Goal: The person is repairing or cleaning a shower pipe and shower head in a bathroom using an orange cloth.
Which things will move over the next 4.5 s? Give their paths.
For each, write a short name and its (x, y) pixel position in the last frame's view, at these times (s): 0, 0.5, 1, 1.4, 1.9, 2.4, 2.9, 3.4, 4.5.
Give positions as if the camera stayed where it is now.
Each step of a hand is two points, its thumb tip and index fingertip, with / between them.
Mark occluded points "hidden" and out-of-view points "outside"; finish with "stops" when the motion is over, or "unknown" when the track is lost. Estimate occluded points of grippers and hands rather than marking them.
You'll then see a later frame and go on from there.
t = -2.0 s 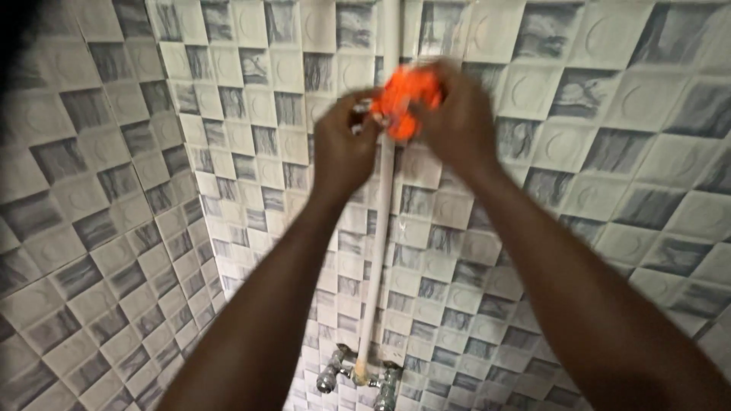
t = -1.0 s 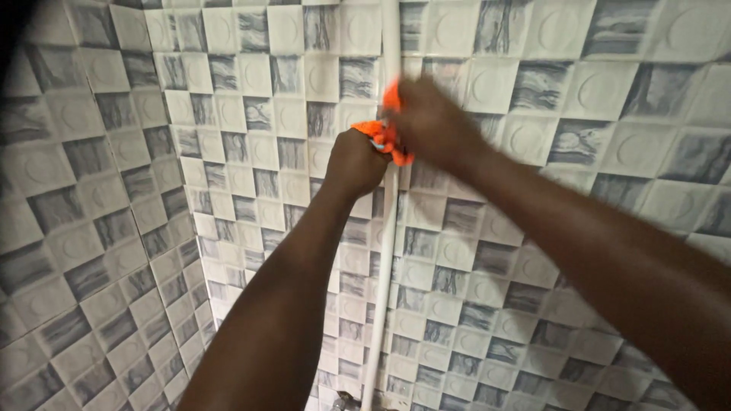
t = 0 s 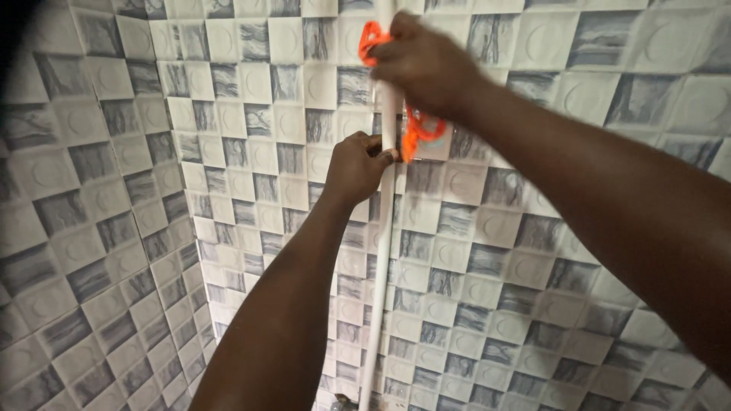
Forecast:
orange cloth: (400, 86) (399, 126) (402, 147) (397, 90) (390, 98) (386, 114) (381, 151) (376, 79) (387, 35)
right hand: (381, 74)/(374, 67) (401, 134)/(387, 92) (400, 108)/(406, 103) (382, 51)/(389, 35) (373, 55)/(381, 50) (379, 77)/(390, 78) (375, 126)/(374, 110) (386, 22)/(378, 2) outside

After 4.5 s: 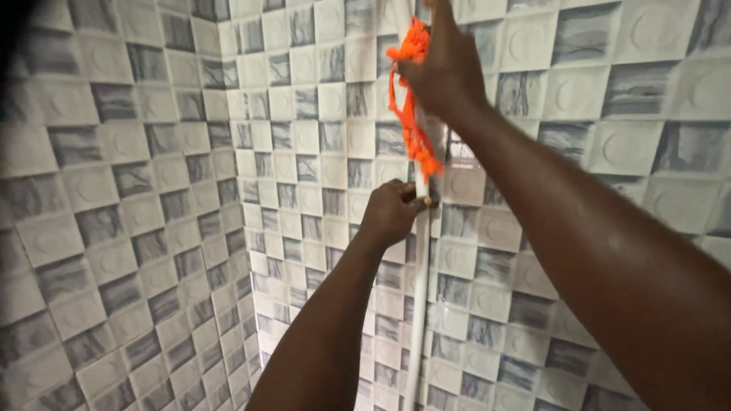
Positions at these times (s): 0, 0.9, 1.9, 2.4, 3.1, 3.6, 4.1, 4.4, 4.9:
orange cloth: (411, 100) (388, 67) (375, 101) (359, 56) outside (375, 41) outside outside outside
left hand: (427, 198)/(419, 197) (323, 135)/(330, 105) outside outside outside outside outside outside outside
right hand: (397, 63)/(424, 10) (382, 36)/outside (395, 28)/outside outside outside outside outside outside outside

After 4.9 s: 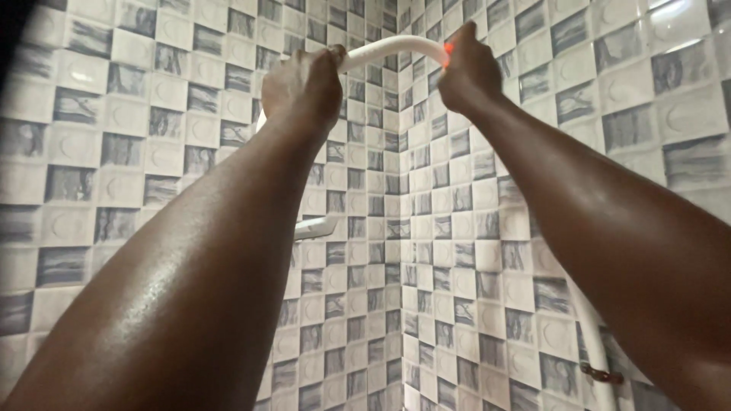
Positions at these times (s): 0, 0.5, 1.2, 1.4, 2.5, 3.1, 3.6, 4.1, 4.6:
orange cloth: (448, 54) (385, 76) (343, 122) (382, 106) (511, 182) (347, 103) (338, 84) (322, 138) (327, 111)
left hand: (330, 69)/(339, 51) (309, 88)/(324, 67) (304, 94)/(314, 83) (306, 96)/(316, 68) (308, 87)/(317, 60) (299, 102)/(310, 77) (294, 99)/(308, 82) (292, 107)/(310, 87) (293, 101)/(306, 86)
right hand: (446, 60)/(459, 31) (399, 70)/(393, 53) (352, 83)/(332, 66) (388, 67)/(380, 53) (493, 124)/(501, 74) (354, 66)/(341, 60) (355, 81)/(345, 60) (322, 87)/(310, 77) (338, 70)/(333, 70)

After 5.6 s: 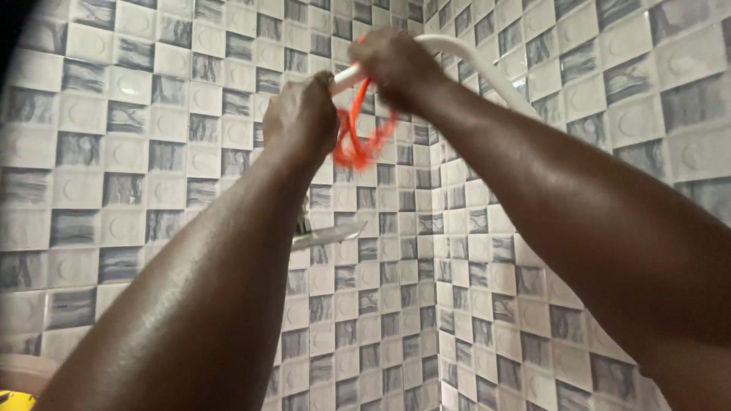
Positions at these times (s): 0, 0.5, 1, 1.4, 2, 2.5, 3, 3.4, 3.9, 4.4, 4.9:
orange cloth: (359, 126) (476, 105) (526, 169) (582, 247) (470, 132) (333, 112) (325, 112) (362, 153) (327, 144) (322, 144) (338, 141)
left hand: (316, 91)/(331, 77) (317, 89)/(320, 70) (382, 101)/(388, 24) (385, 87)/(407, 21) (298, 101)/(318, 70) (305, 113)/(315, 89) (299, 115)/(307, 107) (298, 114)/(305, 104) (299, 113)/(304, 106) (301, 121)/(307, 114) (297, 118)/(304, 109)
right hand: (373, 67)/(358, 64) (466, 53)/(478, 36) (535, 101)/(549, 96) (586, 190)/(600, 180) (470, 58)/(471, 31) (345, 75)/(325, 73) (346, 69)/(338, 56) (347, 70)/(340, 59) (313, 84)/(295, 77) (321, 95)/(305, 91) (363, 76)/(349, 47)

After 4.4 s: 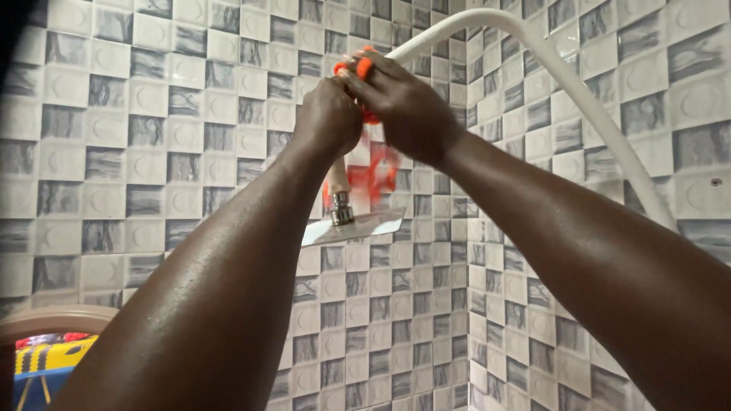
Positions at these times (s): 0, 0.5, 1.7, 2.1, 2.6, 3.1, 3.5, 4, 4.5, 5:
orange cloth: (368, 126) (382, 123) (390, 108) (390, 137) (460, 64) (507, 103) (367, 156) (374, 139) (372, 145) (371, 135)
left hand: (346, 103)/(351, 96) (342, 101)/(348, 92) (344, 97)/(349, 90) (340, 100)/(347, 91) (342, 104)/(349, 89) (352, 85)/(353, 85) (350, 125)/(340, 128) (356, 145)/(359, 157) (361, 148)/(351, 152) (364, 134)/(363, 142)
right hand: (369, 77)/(353, 74) (410, 57)/(397, 28) (392, 51)/(381, 52) (382, 59)/(377, 65) (386, 76)/(359, 68) (513, 39)/outside (362, 74)/(332, 60) (375, 63)/(356, 48) (340, 95)/(329, 84) (361, 76)/(344, 58)

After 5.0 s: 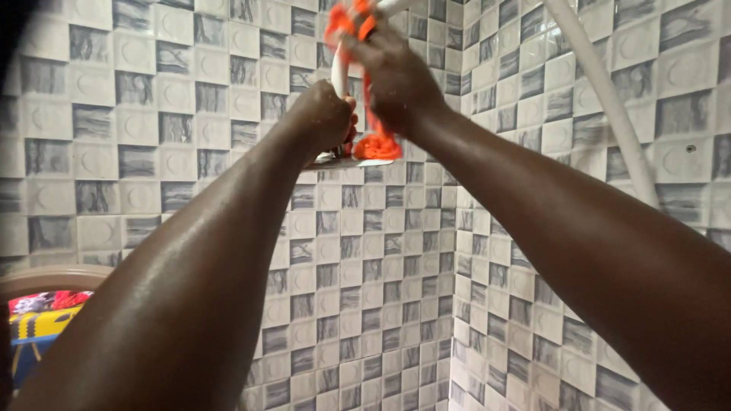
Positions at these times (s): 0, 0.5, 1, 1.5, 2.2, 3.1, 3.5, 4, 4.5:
orange cloth: (370, 103) (352, 96) (372, 116) (402, 51) (373, 112) (354, 95) (338, 107) (355, 96) (370, 134)
left hand: (362, 102)/(360, 111) (362, 135)/(364, 128) (369, 153)/(351, 135) (354, 128)/(345, 122) (373, 150)/(347, 127) (359, 142)/(354, 135) (352, 143)/(350, 136) (358, 137)/(352, 129) (353, 152)/(342, 137)
right hand: (362, 44)/(345, 24) (364, 107)/(347, 79) (378, 141)/(385, 104) (436, 35)/(433, 38) (381, 120)/(390, 134) (382, 109)/(329, 76) (358, 134)/(326, 77) (368, 107)/(344, 75) (378, 153)/(396, 170)

